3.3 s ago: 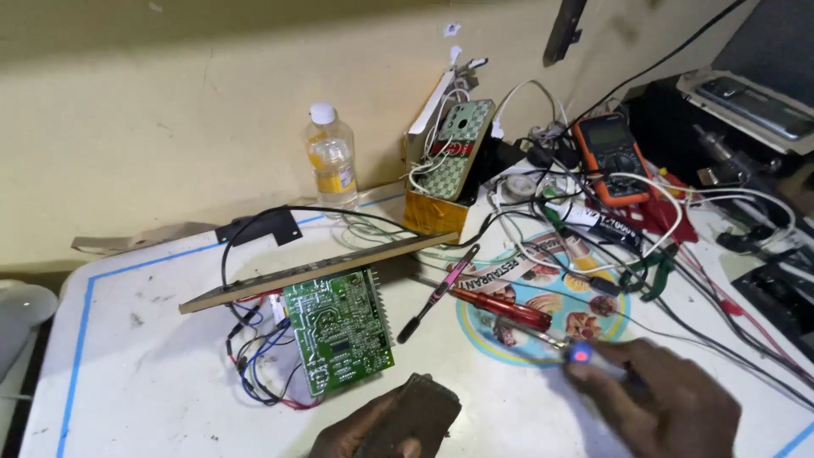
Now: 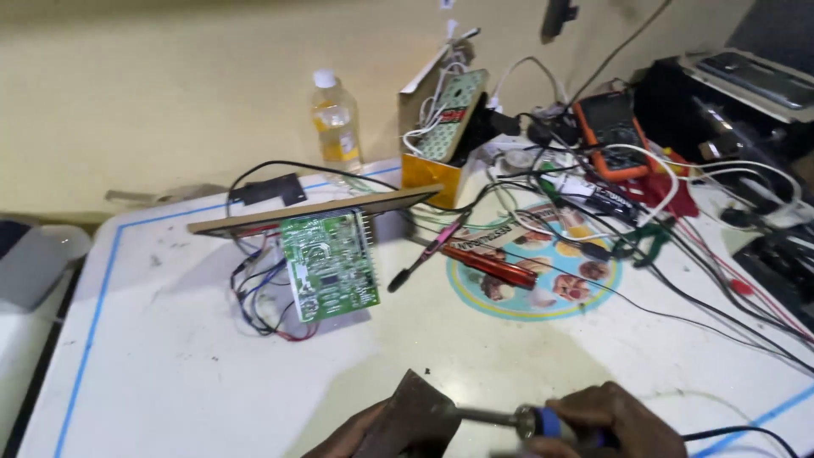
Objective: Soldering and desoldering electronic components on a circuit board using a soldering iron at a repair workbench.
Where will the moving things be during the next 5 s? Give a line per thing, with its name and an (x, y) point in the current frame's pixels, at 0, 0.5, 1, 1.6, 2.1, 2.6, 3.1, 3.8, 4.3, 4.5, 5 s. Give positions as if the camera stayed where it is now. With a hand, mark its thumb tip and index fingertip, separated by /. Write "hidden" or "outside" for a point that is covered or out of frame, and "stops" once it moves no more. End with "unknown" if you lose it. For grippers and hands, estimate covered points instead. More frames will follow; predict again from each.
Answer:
blue and grey soldering iron: (544, 422) (545, 277) (464, 200) (488, 203) (487, 209) (475, 204) (468, 199) (528, 167) (483, 187) (483, 185) (484, 179)
green circuit board mounted on a wooden panel: (327, 247) (327, 247) (329, 248) (324, 251) (320, 241) (314, 189) (322, 218) (358, 178) (329, 201) (329, 198) (339, 207)
dark brown piece of sandpaper: (412, 417) (412, 386) (412, 386) (412, 386) (412, 386) (412, 386) (412, 386) (412, 386) hidden hidden hidden
left hand: (398, 447)/(427, 433) (380, 440)/(388, 375) (303, 331)/(298, 299) (289, 312)/(295, 307) (266, 304)/(265, 284) (244, 192)/(257, 176) (227, 181)/(210, 180) (258, 126)/(262, 132) (228, 148)/(192, 118) (249, 238)/(240, 226) (300, 270)/(291, 267)
right hand: (529, 416)/(526, 392) (541, 284)/(542, 289) (416, 217)/(429, 200) (430, 206)/(424, 193) (433, 215)/(439, 195) (427, 215)/(435, 202) (419, 211)/(430, 209) (464, 162)/(489, 184) (431, 183)/(451, 199) (434, 185)/(454, 202) (438, 183)/(459, 199)

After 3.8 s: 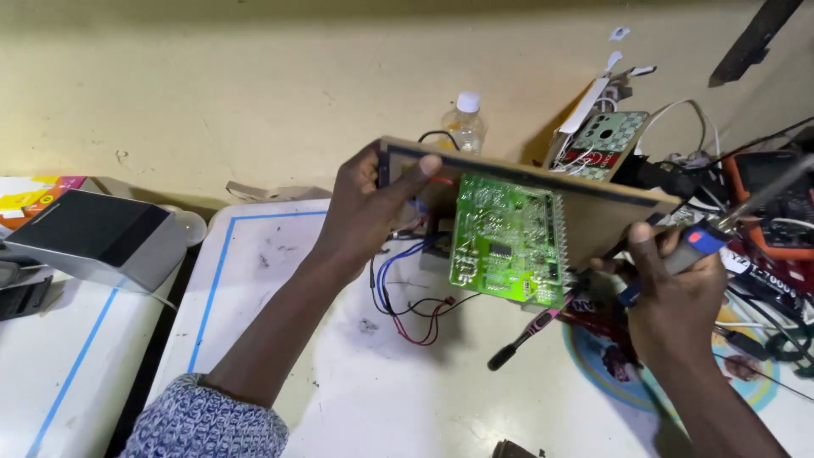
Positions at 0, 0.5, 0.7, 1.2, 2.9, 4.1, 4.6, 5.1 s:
blue and grey soldering iron: (702, 239) (634, 249) (633, 246) (630, 238) (597, 265) outside outside hidden
green circuit board mounted on a wooden panel: (511, 225) (469, 238) (473, 235) (465, 240) (436, 283) (444, 280) stops
short piece of solder wire: hidden hidden hidden hidden (345, 302) hidden hidden (486, 391)
left hand: (430, 160)/(423, 162) (390, 176)/(356, 137) (402, 280)/(395, 265) (408, 299)/(399, 293) (325, 317)/(335, 306) unknown
right hand: (635, 226)/(663, 256) (583, 239)/(603, 261) (585, 241)/(606, 265) (583, 237)/(606, 260) (568, 263)/(557, 237) outside unknown

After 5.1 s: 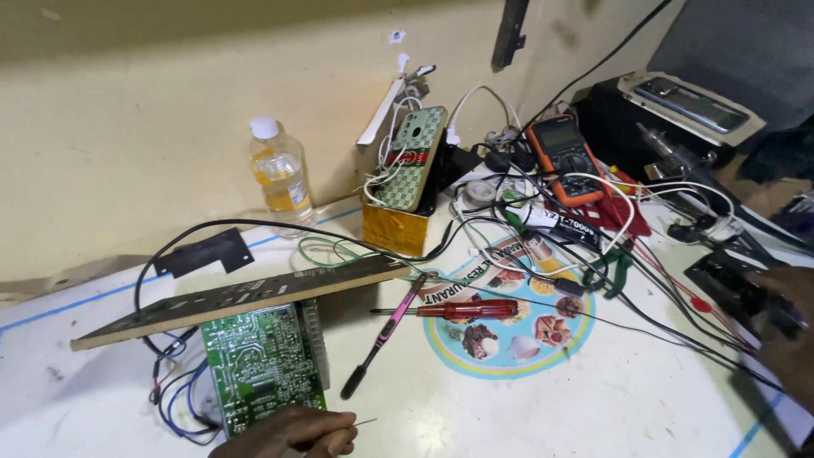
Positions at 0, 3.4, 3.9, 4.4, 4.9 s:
blue and grey soldering iron: hidden hidden hidden (548, 309) (474, 315)
short piece of solder wire: (364, 422) (257, 341) (258, 342) (262, 343) (260, 331)
left hand: (343, 423)/(349, 426) (237, 356)/(234, 357) (243, 354)/(237, 358) (244, 351)/(242, 354) (247, 340)/(242, 347)

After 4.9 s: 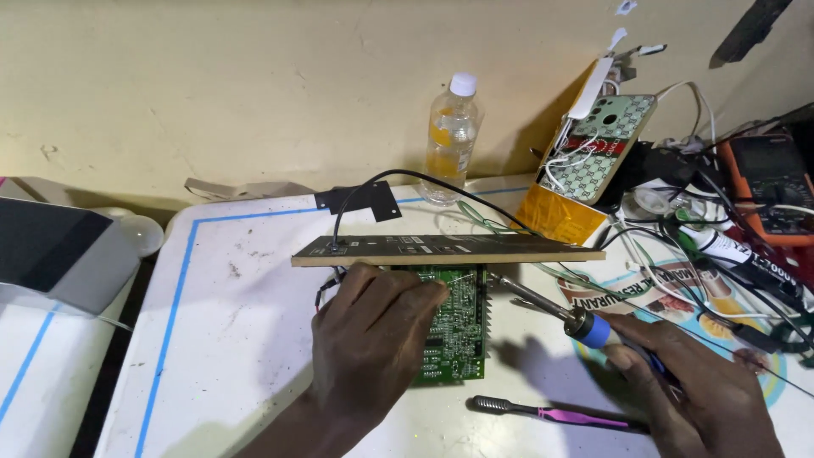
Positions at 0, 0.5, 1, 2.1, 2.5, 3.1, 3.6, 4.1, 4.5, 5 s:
blue and grey soldering iron: (594, 331) (575, 331) (574, 337) (581, 316) (585, 315) (579, 318) (580, 323) (578, 326) stops
right hand: (616, 355)/(600, 320) (602, 355)/(586, 315) (602, 369)/(587, 321) (609, 339)/(593, 293) (614, 337)/(592, 297) (597, 342)/(582, 300) (599, 347)/(586, 306) (598, 347)/(577, 296) (601, 349)/(588, 313) (610, 352)/(593, 315)

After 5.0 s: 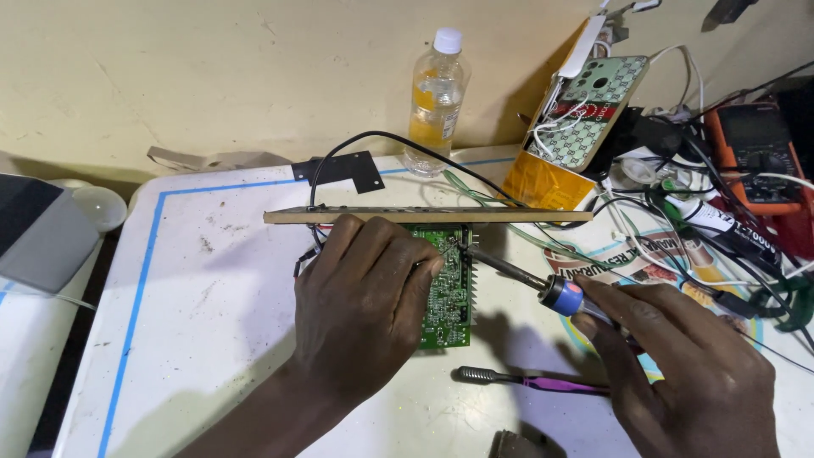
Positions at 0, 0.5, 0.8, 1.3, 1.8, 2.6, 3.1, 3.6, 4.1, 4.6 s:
blue and grey soldering iron: (566, 298) (567, 292) (567, 293) (566, 301) (560, 310) (641, 312) (669, 249) (592, 249) (581, 245) (580, 239)
left hand: (430, 246)/(430, 263) (429, 248)/(428, 261) (435, 249)/(431, 264) (436, 251)/(433, 266) (439, 255)/(435, 266) (442, 256)/(441, 264) (434, 241)/(438, 244) (428, 241)/(438, 247) stops
right hand: (599, 316)/(582, 279) (588, 313)/(575, 269) (585, 317)/(573, 270) (589, 332)/(575, 285) (574, 338)/(569, 298) (684, 367)/(663, 334) (736, 238)/(709, 243) (638, 274)/(626, 248) (635, 272)/(607, 247) (635, 262)/(601, 238)

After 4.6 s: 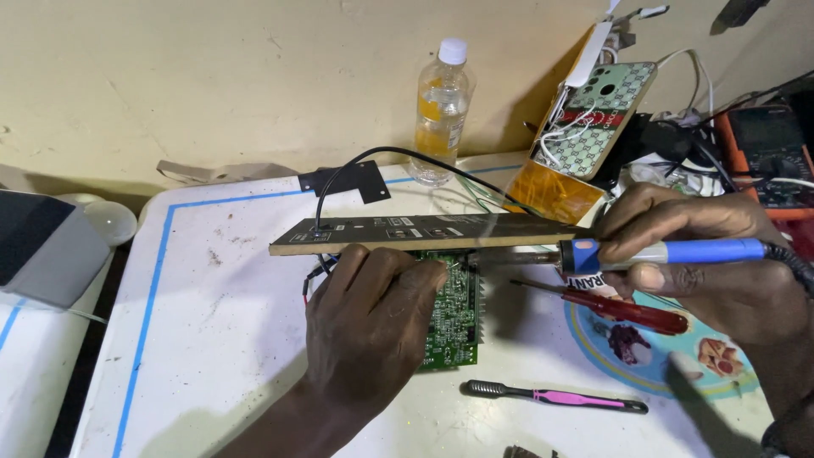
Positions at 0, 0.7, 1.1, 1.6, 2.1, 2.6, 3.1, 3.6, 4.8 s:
blue and grey soldering iron: (584, 256) (587, 338) (555, 358) (545, 357) (540, 356) (539, 360) (527, 368) (549, 353) (562, 317)
left hand: (430, 261)/(438, 270) (444, 269)/(441, 275) (445, 262)/(449, 270) (445, 262)/(453, 266) (443, 261)/(455, 261) (439, 260)/(458, 262) (437, 263)/(455, 259) stops
right hand: (641, 280)/(606, 255) (624, 378)/(624, 331) (604, 425)/(585, 357) (565, 405)/(558, 347) (565, 394)/(558, 342) (552, 409)/(546, 357) (521, 408)/(525, 369) (547, 395)/(573, 352) (579, 350)/(600, 309)

